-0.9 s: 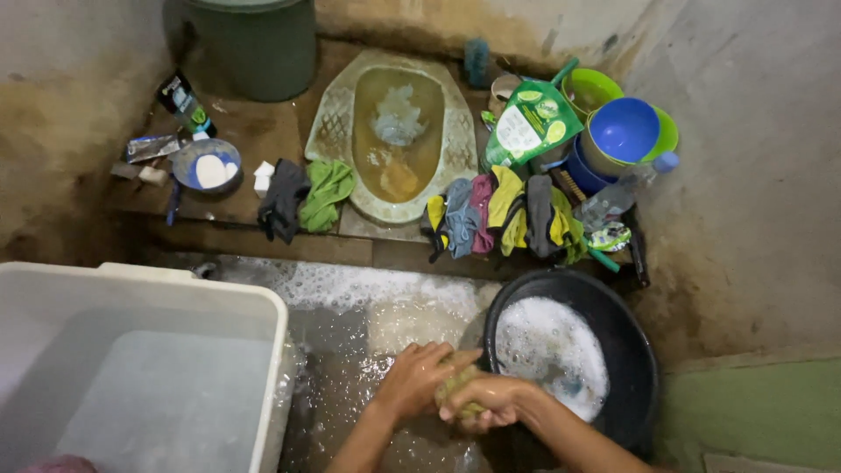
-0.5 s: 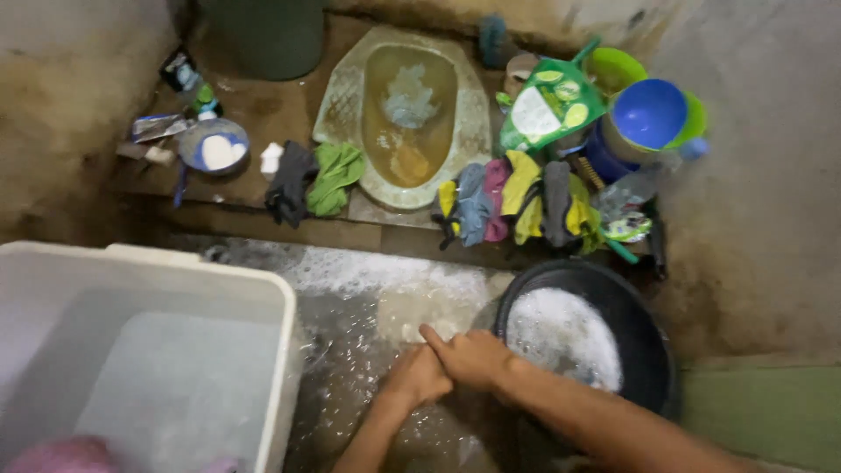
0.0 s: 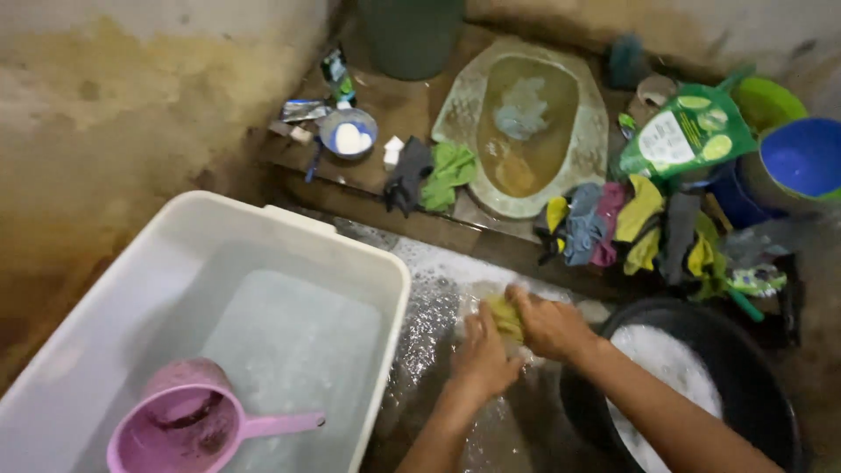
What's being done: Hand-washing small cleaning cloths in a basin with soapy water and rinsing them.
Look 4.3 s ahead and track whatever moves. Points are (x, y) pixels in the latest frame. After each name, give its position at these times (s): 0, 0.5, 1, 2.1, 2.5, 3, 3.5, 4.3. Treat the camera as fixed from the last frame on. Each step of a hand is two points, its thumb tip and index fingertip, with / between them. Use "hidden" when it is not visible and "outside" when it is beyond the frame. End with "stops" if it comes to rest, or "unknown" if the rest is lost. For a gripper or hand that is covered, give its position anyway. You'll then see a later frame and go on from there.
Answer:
mustard yellow cloth: (503, 318) (440, 165) stops
blue-gray cloth: hidden hidden hidden (692, 446) (610, 399) (656, 406) (643, 373) (551, 327)
left hand: (519, 353)/(492, 318) (514, 386)/(496, 365) (526, 388)/(515, 366) (521, 393)/(513, 359) (522, 394)/(515, 368) (612, 396)/(622, 349) (615, 352)/(613, 347) (517, 333)/(529, 314)
right hand: (522, 332)/(508, 303) (513, 233)/(537, 193) (625, 432)/(642, 388) (736, 439)/(716, 431) (621, 417)/(633, 414) (697, 408)/(689, 397) (665, 375)/(660, 361) (600, 319)/(587, 325)

